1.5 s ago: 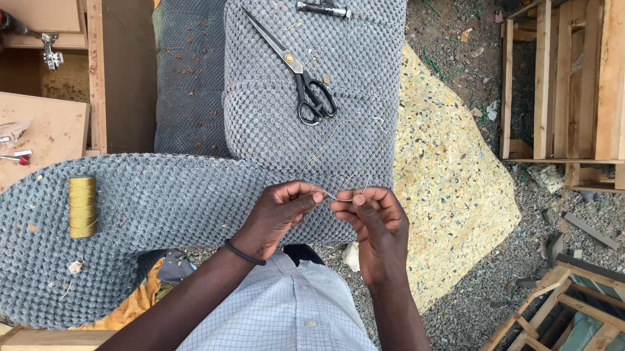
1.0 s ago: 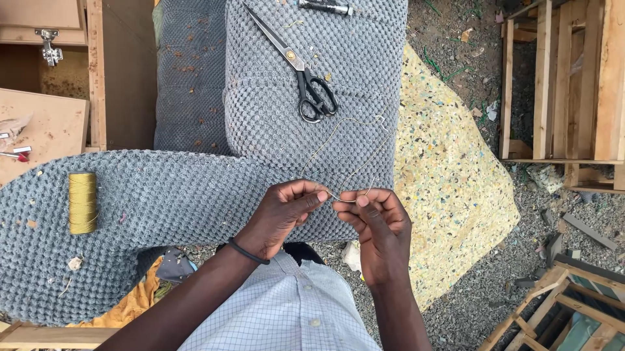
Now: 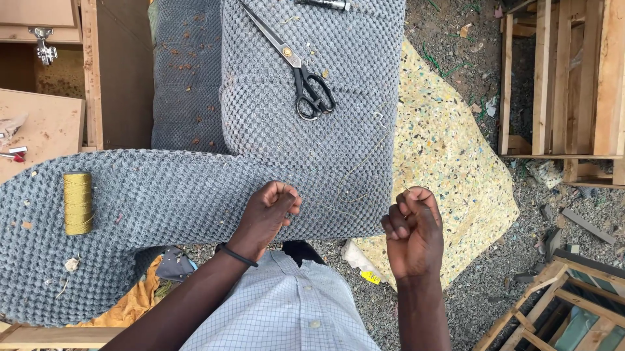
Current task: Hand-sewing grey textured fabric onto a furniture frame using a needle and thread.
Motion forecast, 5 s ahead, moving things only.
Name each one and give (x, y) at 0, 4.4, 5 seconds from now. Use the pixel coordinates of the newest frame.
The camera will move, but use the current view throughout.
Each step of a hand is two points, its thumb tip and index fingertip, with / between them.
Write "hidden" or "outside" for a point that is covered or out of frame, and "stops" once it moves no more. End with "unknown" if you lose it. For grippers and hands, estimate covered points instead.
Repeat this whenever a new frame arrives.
spool of golden thread: (78, 203) (78, 203) (183, 200)
curved needle with thread: (402, 198) hidden (265, 192)
left hand: (295, 192)/(295, 196) (151, 227)/(154, 248) (172, 221)/(169, 190)
right hand: (411, 196)/(412, 195) (430, 177)/(433, 183) (239, 203)/(249, 191)

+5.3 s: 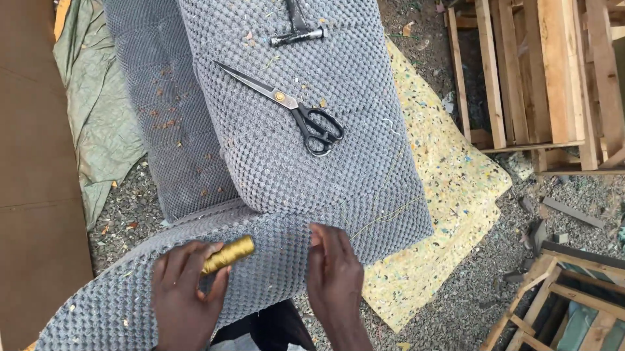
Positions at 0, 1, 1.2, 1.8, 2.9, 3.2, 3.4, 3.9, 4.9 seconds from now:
curved needle with thread: (365, 254) (545, 312) (567, 319) (415, 193) (411, 172) (414, 174) (414, 181) (412, 174) (472, 162)
left hand: (226, 269)/(213, 244) (371, 265)/(345, 272) (370, 259)/(372, 232) (381, 186)/(389, 175) (397, 178)/(407, 166) (399, 177)/(409, 167) (398, 178)/(409, 167) (399, 178)/(410, 166) (414, 156)/(427, 156)
right hand: (319, 241)/(314, 226) outside (572, 326)/(579, 320) (416, 193)/(419, 201) (422, 177)/(416, 181) (419, 180)/(422, 187) (421, 187)/(418, 190) (420, 178)/(414, 181) (484, 156)/(479, 152)

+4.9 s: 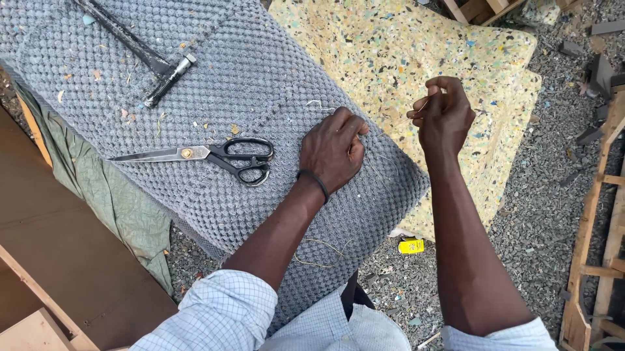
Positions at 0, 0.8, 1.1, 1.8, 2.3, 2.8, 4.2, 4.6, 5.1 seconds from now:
curved needle with thread: (424, 105) (549, 164) (616, 195) (416, 134) (529, 167) hidden (400, 184) (399, 185) (396, 192)
left hand: (354, 139)/(364, 133) (427, 224)/(419, 165) (428, 258)/(434, 228) (366, 171)/(362, 145) (368, 177)/(365, 149) (370, 173)/(366, 150) (398, 185)/(397, 182) (397, 184)/(397, 182) (398, 197)/(397, 195)
right hand: (434, 91)/(426, 90) outside (620, 205)/(608, 199) (421, 138)/(419, 135) (537, 163)/(535, 164) (449, 176)/(454, 166) (406, 184)/(406, 179) (406, 182)/(404, 184) (402, 185)/(400, 190)

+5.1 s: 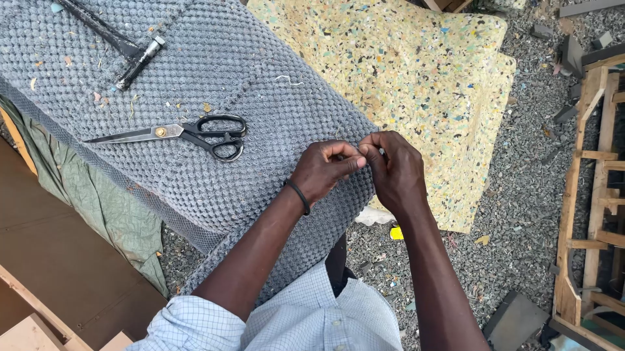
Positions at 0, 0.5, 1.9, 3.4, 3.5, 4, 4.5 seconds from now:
curved needle with thread: (360, 153) (354, 151) (348, 153) (354, 136) (349, 150) (434, 83) (490, 56)
left hand: (363, 158)/(363, 158) (353, 154)/(354, 153) (346, 145)/(344, 149) (347, 148)/(345, 153) (344, 157)/(341, 155) (326, 133)/(313, 109) (347, 115)/(338, 89)
right hand: (363, 144)/(362, 150) (359, 147)/(354, 143) (351, 148)/(343, 156) (364, 122)/(365, 123) (373, 107)/(374, 103) (423, 74)/(419, 76) (479, 39)/(479, 50)

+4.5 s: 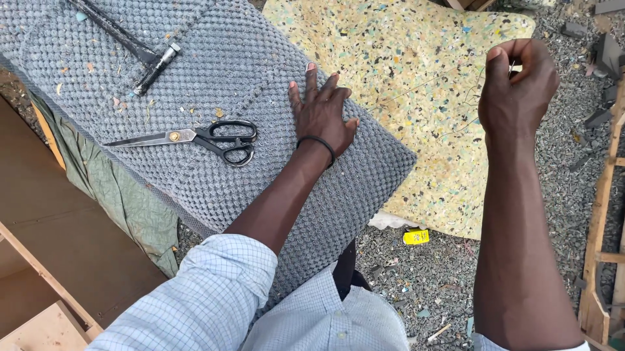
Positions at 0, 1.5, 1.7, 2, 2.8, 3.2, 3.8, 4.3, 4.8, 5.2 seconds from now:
curved needle with thread: (510, 66) (365, 116) (365, 117) (363, 117) (374, 120) (370, 117) (371, 117) stops
left hand: (358, 123)/(349, 96) (359, 147)/(344, 124) (358, 147)/(345, 125) (357, 146)/(348, 130) (356, 144)/(344, 129) (356, 145)/(344, 131) (356, 145)/(344, 131) (354, 144)/(349, 123) (356, 144)/(347, 128) (355, 144)/(347, 128)
right hand: (498, 48)/(497, 60) (368, 117)/(372, 114) (367, 120)/(369, 117) (366, 119)/(372, 115) (379, 97)/(382, 101) (378, 89)/(380, 94) (374, 103)/(378, 109) (379, 100)/(380, 104) (380, 103)/(382, 109) (378, 107)/(382, 112)

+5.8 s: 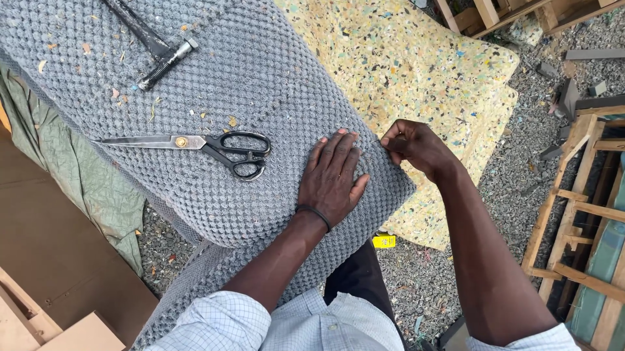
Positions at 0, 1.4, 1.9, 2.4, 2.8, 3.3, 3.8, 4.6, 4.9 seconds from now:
curved needle with thread: (381, 143) (559, 169) (380, 146) (374, 145) (374, 144) (383, 140) (370, 143) (364, 154) (359, 170)
left hand: (370, 173)/(359, 152) (372, 188)/(342, 202) (307, 183)/(281, 202) (330, 186)/(309, 199) (342, 173)/(330, 171) (364, 200)/(347, 200) (340, 176)/(346, 146) (360, 165)/(360, 157) (355, 170)/(349, 173)
right hand: (381, 143)/(383, 145) (576, 179)/(561, 184) (393, 144)/(389, 146) (382, 145)/(379, 148) (376, 145)/(380, 143) (386, 139)/(394, 140) (370, 140)/(379, 147) (407, 149)/(403, 153) (373, 179)/(371, 156)

